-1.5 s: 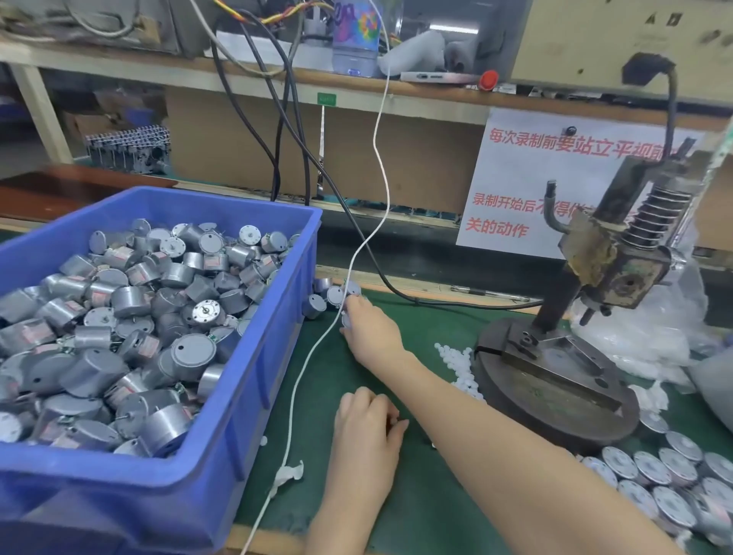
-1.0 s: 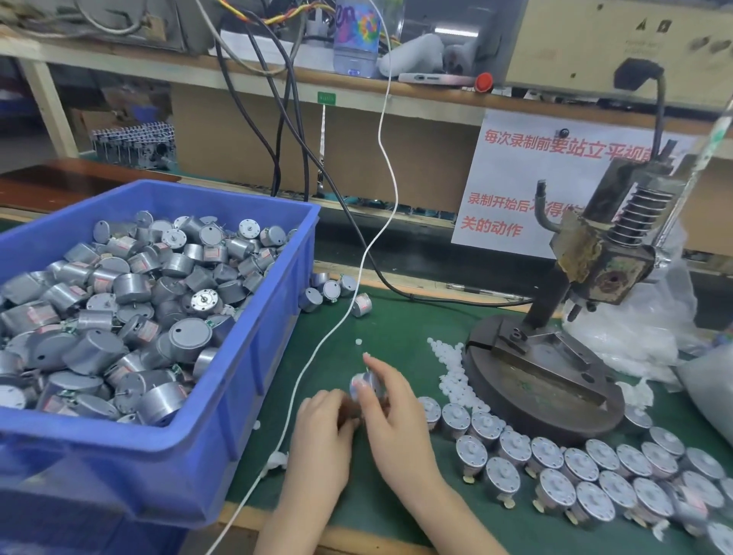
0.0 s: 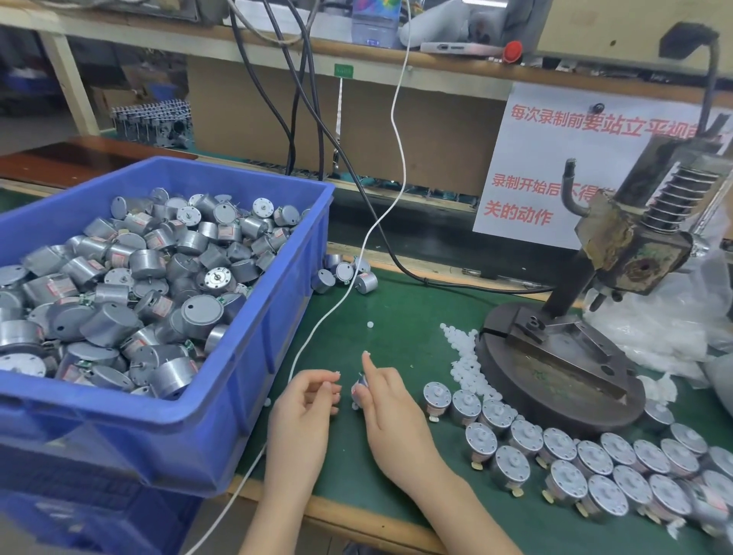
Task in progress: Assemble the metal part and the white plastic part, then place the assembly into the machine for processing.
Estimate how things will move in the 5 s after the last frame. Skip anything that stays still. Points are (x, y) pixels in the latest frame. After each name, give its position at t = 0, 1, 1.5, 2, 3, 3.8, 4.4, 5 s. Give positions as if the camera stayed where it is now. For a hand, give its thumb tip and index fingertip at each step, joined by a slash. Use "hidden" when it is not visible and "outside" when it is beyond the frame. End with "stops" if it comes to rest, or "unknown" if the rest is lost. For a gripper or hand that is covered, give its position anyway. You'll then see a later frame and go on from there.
small silver cylindrical motor: (360, 392) (367, 407) (488, 357) (575, 342) (583, 337) (583, 337) (583, 337) (570, 338)
metal press lever with taped handle: (716, 200) (716, 200) (716, 200) (716, 200) (716, 200) outside outside outside
left hand: (325, 381)/(342, 377) (331, 389)/(349, 384) (358, 364)/(379, 359) (342, 369)/(346, 352) (337, 362)/(357, 358) stops
right hand: (356, 380)/(358, 340) (351, 403)/(355, 370) (448, 355)/(471, 325) (542, 343)/(560, 331) (650, 312)/(677, 277) outside outside (560, 333)/(585, 324)

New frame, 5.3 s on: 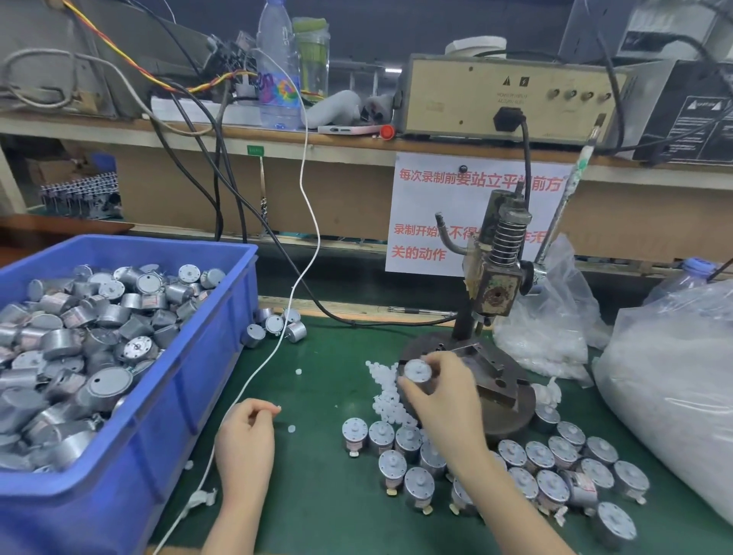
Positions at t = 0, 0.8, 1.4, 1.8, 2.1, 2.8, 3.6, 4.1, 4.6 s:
small silver cylindrical motor: (418, 374) (338, 404) stops
small silver cylindrical motor: (295, 332) (295, 332) (295, 332) (295, 332) (295, 332) (296, 331) (300, 339) (306, 333) (301, 426)
tiny white plastic gear: (418, 367) (339, 397) stops
tiny white plastic gear: hidden hidden hidden (311, 409) (296, 454) (296, 448) (296, 448) (296, 448) hidden
right hand: (399, 372)/(416, 357) (347, 372)/(352, 363) (386, 392)/(381, 395) (312, 403)/(313, 404) (290, 441)/(293, 436) (301, 332)/(296, 320) (297, 346)/(308, 331) (295, 336)/(311, 332) (288, 425)/(296, 419)

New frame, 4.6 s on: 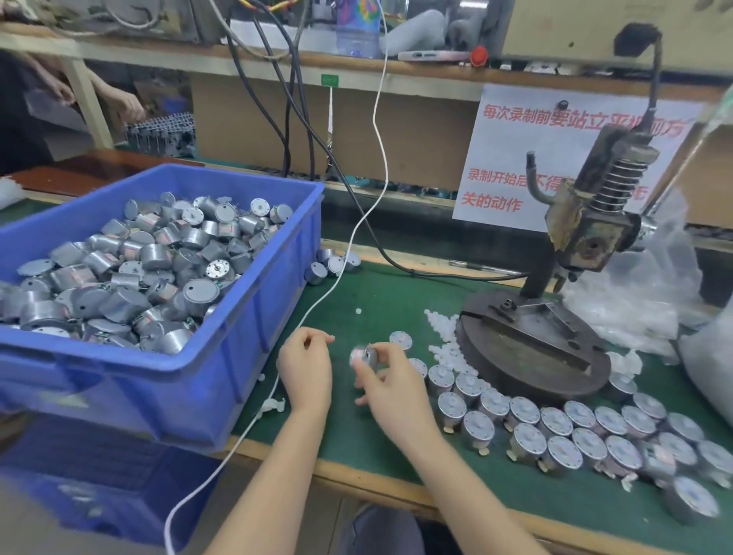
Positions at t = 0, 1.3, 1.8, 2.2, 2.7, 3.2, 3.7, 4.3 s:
small silver cylindrical motor: (363, 358) (353, 360) (360, 362) (363, 370) (377, 386) (404, 394) (537, 312) (549, 311)
tiny white plastic gear: hidden hidden hidden hidden (366, 385) (388, 386) (530, 308) (541, 306)
left hand: (316, 343)/(334, 340) (317, 341)/(333, 340) (325, 342)/(340, 343) (325, 345)/(343, 344) (327, 345)/(345, 344) stops
right hand: (353, 355)/(359, 351) (350, 364)/(345, 330) (347, 371)/(340, 333) (356, 371)/(353, 349) (373, 378)/(380, 370) (390, 392)/(385, 371) (522, 313)/(529, 300) (531, 304)/(573, 283)

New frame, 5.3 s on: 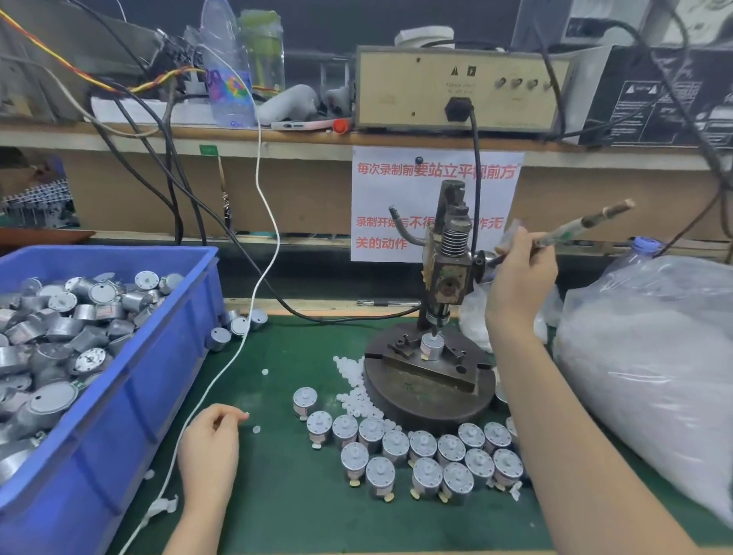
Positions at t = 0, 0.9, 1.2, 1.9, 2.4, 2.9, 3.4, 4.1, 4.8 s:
small silver cylindrical motor: (432, 347) (432, 346) (428, 349) (325, 464) (338, 459) stops
metal press lever with taped handle: (561, 235) (507, 180) stops
tiny white plastic gear: hidden (431, 336) (429, 342) (382, 399) (337, 452) stops
tiny white plastic gear: hidden hidden hidden hidden hidden (324, 396) (256, 462) stops
left hand: (230, 420)/(248, 418) (246, 419)/(266, 420) (247, 418)/(263, 419) (244, 420)/(260, 416) (242, 420)/(259, 416) (241, 419)/(257, 416) (239, 423)/(254, 417) (235, 417)/(249, 409) (236, 416)/(250, 413)
right hand: (520, 229)/(512, 243) (437, 340)/(451, 327) (418, 344)/(428, 326) (306, 465)/(303, 438) (347, 385)/(345, 384) (325, 386)/(328, 384) (250, 455)/(254, 448) (236, 342)/(245, 292) (204, 351)/(219, 328)

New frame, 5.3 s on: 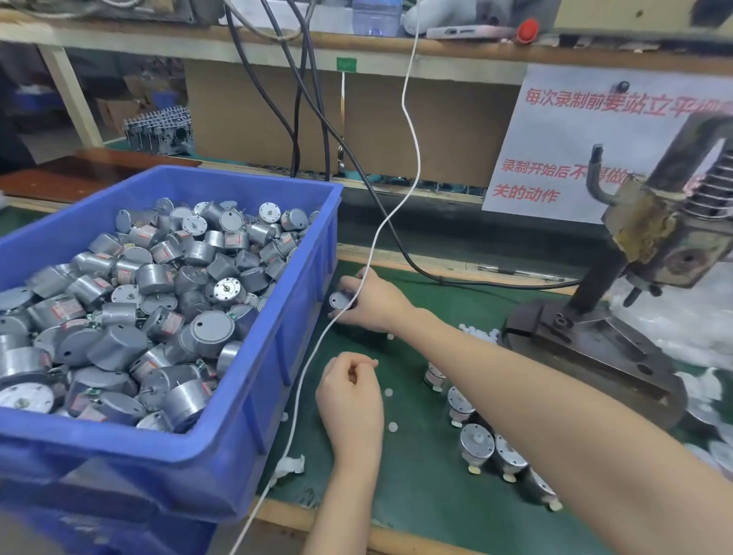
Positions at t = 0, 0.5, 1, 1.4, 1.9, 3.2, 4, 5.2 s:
small silver cylindrical motor: hidden hidden (424, 365) (422, 400) (414, 398) hidden (436, 415) (616, 337)
small silver cylindrical motor: (340, 302) (362, 356) (355, 358) stops
small silver cylindrical motor: (354, 302) (372, 343) stops
tiny white plastic gear: (393, 427) (393, 427) (393, 427) (393, 427) (393, 427) hidden (415, 404) (607, 323)
left hand: (356, 369)/(375, 365) (352, 371)/(370, 370) (358, 372)/(381, 373) (368, 377)/(382, 372) (359, 377)/(376, 377) (355, 384)/(374, 381) (346, 380)/(370, 380) (347, 383)/(371, 383)
right hand: (332, 315)/(343, 298) (358, 373)/(351, 321) (415, 360)/(414, 340) (396, 392)/(410, 374) (407, 385)/(394, 360) (381, 409)/(367, 366) (419, 416)/(422, 393) (625, 318)/(656, 292)

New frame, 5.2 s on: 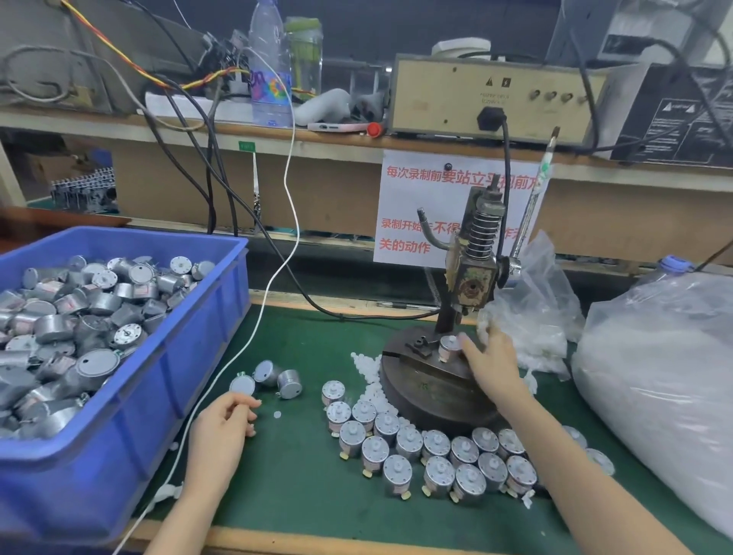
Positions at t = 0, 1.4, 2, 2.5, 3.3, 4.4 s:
small silver cylindrical motor: (450, 348) (451, 346) (451, 346) (449, 347) (533, 398) (521, 411)
metal press lever with taped handle: (537, 189) (582, 241) (544, 186) stops
tiny white plastic gear: (450, 339) hidden (452, 338) (448, 340) (533, 391) (522, 399)
left hand: (238, 409)/(258, 405) (261, 399)/(276, 393) (280, 402)/(281, 377) (294, 405)/(287, 377) (294, 406)/(289, 391) (293, 378)/(286, 364)
right hand: (462, 333)/(487, 312) (535, 242)/(520, 252) (524, 253)/(518, 244) (440, 348)/(449, 333) (517, 399)/(529, 381) (361, 381)/(353, 377)

